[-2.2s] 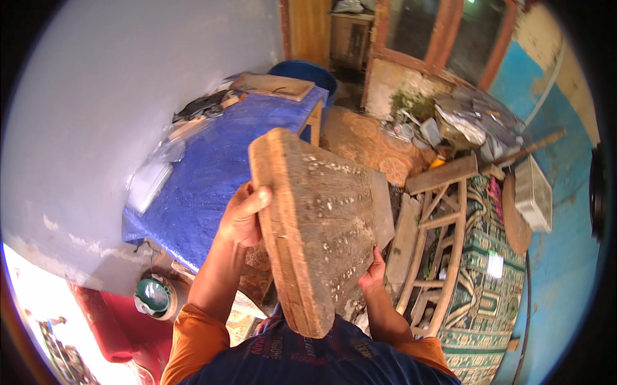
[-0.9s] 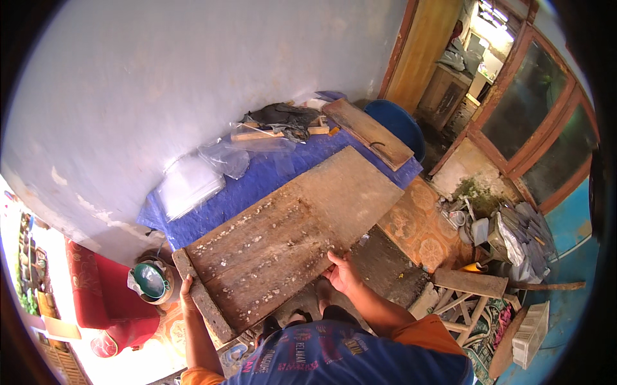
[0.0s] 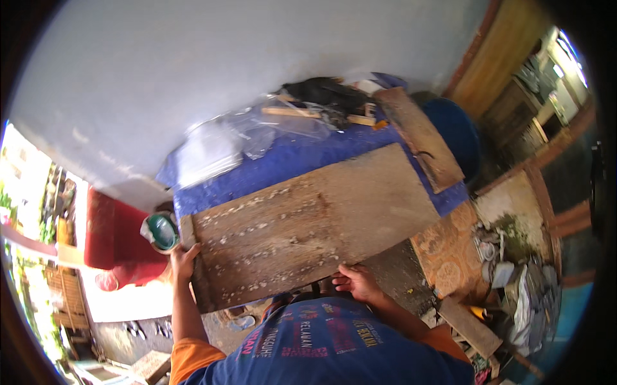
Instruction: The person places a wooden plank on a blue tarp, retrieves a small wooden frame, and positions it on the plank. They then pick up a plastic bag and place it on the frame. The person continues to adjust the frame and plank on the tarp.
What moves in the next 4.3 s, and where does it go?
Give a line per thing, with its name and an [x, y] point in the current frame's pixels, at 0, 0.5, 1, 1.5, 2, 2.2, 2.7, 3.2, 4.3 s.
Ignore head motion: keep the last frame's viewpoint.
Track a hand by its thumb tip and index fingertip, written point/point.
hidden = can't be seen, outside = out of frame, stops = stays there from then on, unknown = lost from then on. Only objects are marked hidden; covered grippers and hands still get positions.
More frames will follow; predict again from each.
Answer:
small curved dark tool: [424, 153] [424, 153] [424, 153] [418, 152] [430, 153] [429, 168] [427, 169] [422, 164] [401, 130]
left hand: [198, 245]/[196, 243] [196, 247]/[193, 245] [196, 247]/[192, 246] [194, 252]/[191, 250] [215, 289]/[205, 279] [220, 288]/[202, 276] [217, 284]/[199, 268] [213, 287]/[198, 273] [215, 291]/[199, 277]
right hand: [342, 265]/[338, 270] [344, 262]/[337, 268] [380, 256]/[376, 264] [424, 159]/[425, 153] [433, 161]/[433, 162] [432, 175]/[430, 175] [430, 182]/[431, 180] [428, 175]/[427, 173] [410, 137]/[411, 137]

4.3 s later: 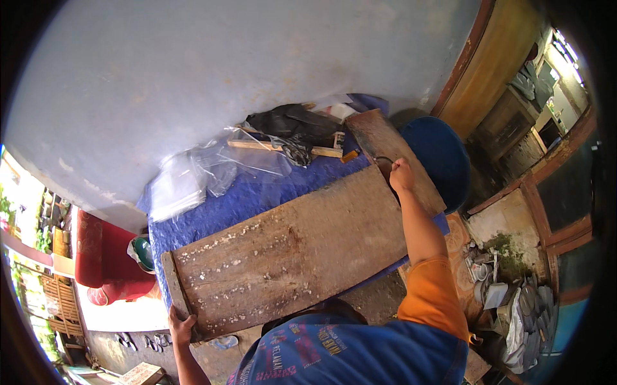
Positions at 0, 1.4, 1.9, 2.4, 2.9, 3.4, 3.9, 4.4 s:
small curved dark tool: [384, 158] [397, 186] [397, 193] [398, 193] [400, 194] [349, 185] [362, 174] [365, 179]
right hand: [394, 165]/[395, 164] [405, 197]/[406, 196] [402, 201]/[403, 199] [404, 202]/[406, 202] [406, 203]/[407, 202] [362, 193]/[365, 191] [371, 182]/[376, 181] [302, 222]/[310, 195]

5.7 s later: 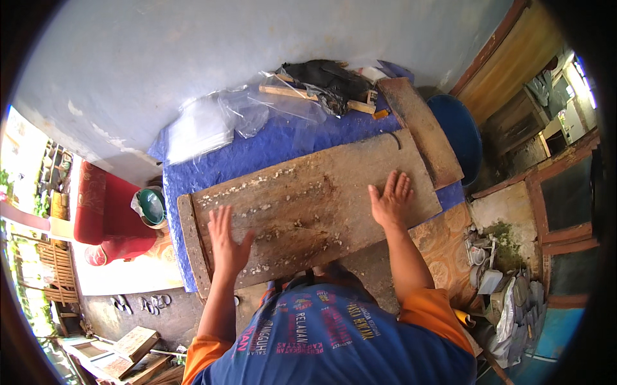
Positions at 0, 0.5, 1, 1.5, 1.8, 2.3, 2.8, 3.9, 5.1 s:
large wooden board with white specks: [316, 212] [320, 207] [334, 201] stops
short brown wooden plank: [422, 130] [422, 130] [422, 130] [421, 133] [418, 132] [421, 132] [425, 133] [467, 321] [390, 365]
left hand: [249, 233]/[229, 207] [339, 260]/[343, 227] [304, 262]/[317, 251] [277, 269]/[286, 254] [278, 266]/[285, 252] [281, 265]/[284, 252] [281, 263]/[283, 251] [279, 282]/[293, 265] [364, 325]/[360, 302]
right hand: [371, 186]/[397, 171] [422, 250]/[433, 250] [454, 192]/[458, 197] [451, 170]/[451, 181] [452, 168]/[454, 178] [459, 165]/[456, 175] [463, 164]/[457, 164] [477, 345]/[470, 347] [391, 365]/[392, 370]

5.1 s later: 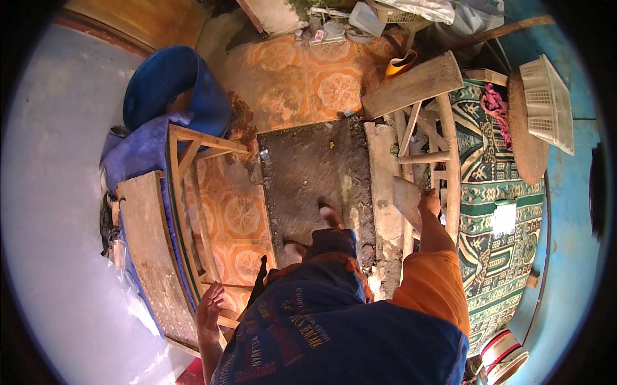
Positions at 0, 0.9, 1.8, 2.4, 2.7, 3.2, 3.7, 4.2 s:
large wooden board with white specks: [152, 258] [152, 258] [188, 248] [174, 256] [162, 236] [164, 239] stops
short brown wooden plank: [412, 202] [426, 192] hidden hidden hidden hidden hidden hidden
small curved dark tool: [120, 200] [120, 200] [120, 200] [120, 200] [120, 200] [120, 200] [112, 182] [110, 194]
left hand: [214, 304]/[214, 284] [196, 299]/[192, 289] [205, 343]/[208, 344] [211, 344]/[216, 349] [198, 333]/[205, 340] [198, 331]/[205, 340] [199, 333]/[197, 340] [197, 327]/[197, 337]
right hand: [420, 192]/[431, 190] [448, 195]/[457, 183] [156, 174]/[160, 157] [156, 171]/[159, 159] [147, 144]/[151, 136] [142, 150]/[143, 140] [126, 167]/[129, 162] [127, 184]/[125, 177]

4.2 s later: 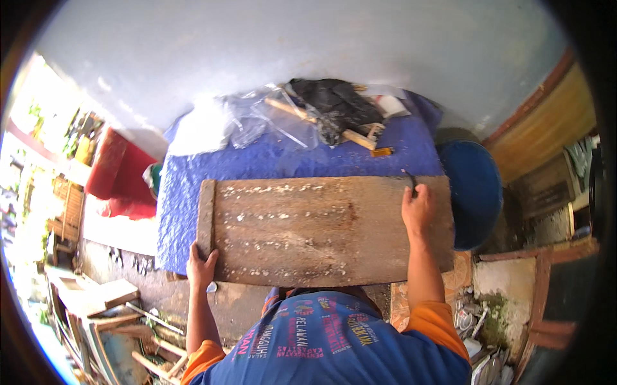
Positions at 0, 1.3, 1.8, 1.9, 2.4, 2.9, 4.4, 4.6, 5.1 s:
large wooden board with white specks: [330, 231] [295, 231] [297, 235] [298, 234] [307, 234] [313, 233] [301, 232] stops
left hand: [215, 252]/[197, 240] [224, 260]/[198, 234] [222, 259]/[197, 232] [221, 257]/[196, 231] [223, 254]/[200, 227] [286, 265]/[282, 232] [242, 282]/[228, 269] [245, 279]/[225, 262] [257, 286]/[230, 266]
right hand: [409, 188]/[417, 189] [269, 259]/[276, 228] [380, 282]/[407, 274] [386, 277]/[414, 269] [290, 279]/[294, 248] [351, 287]/[353, 275] [319, 264]/[322, 262] stops

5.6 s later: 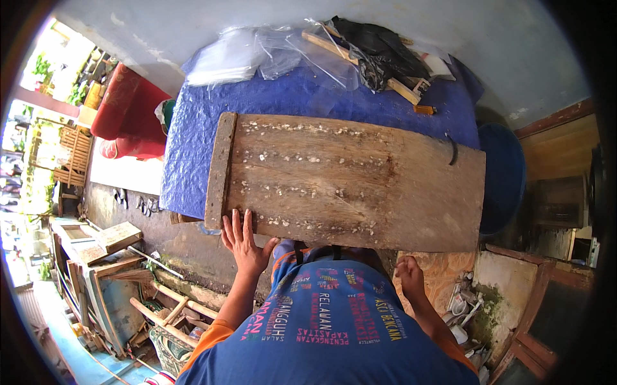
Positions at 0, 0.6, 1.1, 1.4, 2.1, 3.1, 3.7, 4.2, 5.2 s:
black plastic bag: [380, 51] [380, 51] [380, 51] [380, 51] [380, 51] [390, 32] [396, 44] stops
narrow wooden frame: [363, 64] [363, 64] [363, 64] [363, 64] [363, 64] [363, 64] [358, 59] [347, 53] [266, 228]
right hand: [400, 263]/[398, 262] [416, 245]/[402, 251] [415, 244]/[401, 256] [416, 245]/[399, 259] [376, 239]/[383, 226] [408, 42]/[422, 37] [388, 80]/[386, 77] [360, 74]/[370, 74] [340, 276]/[338, 246]

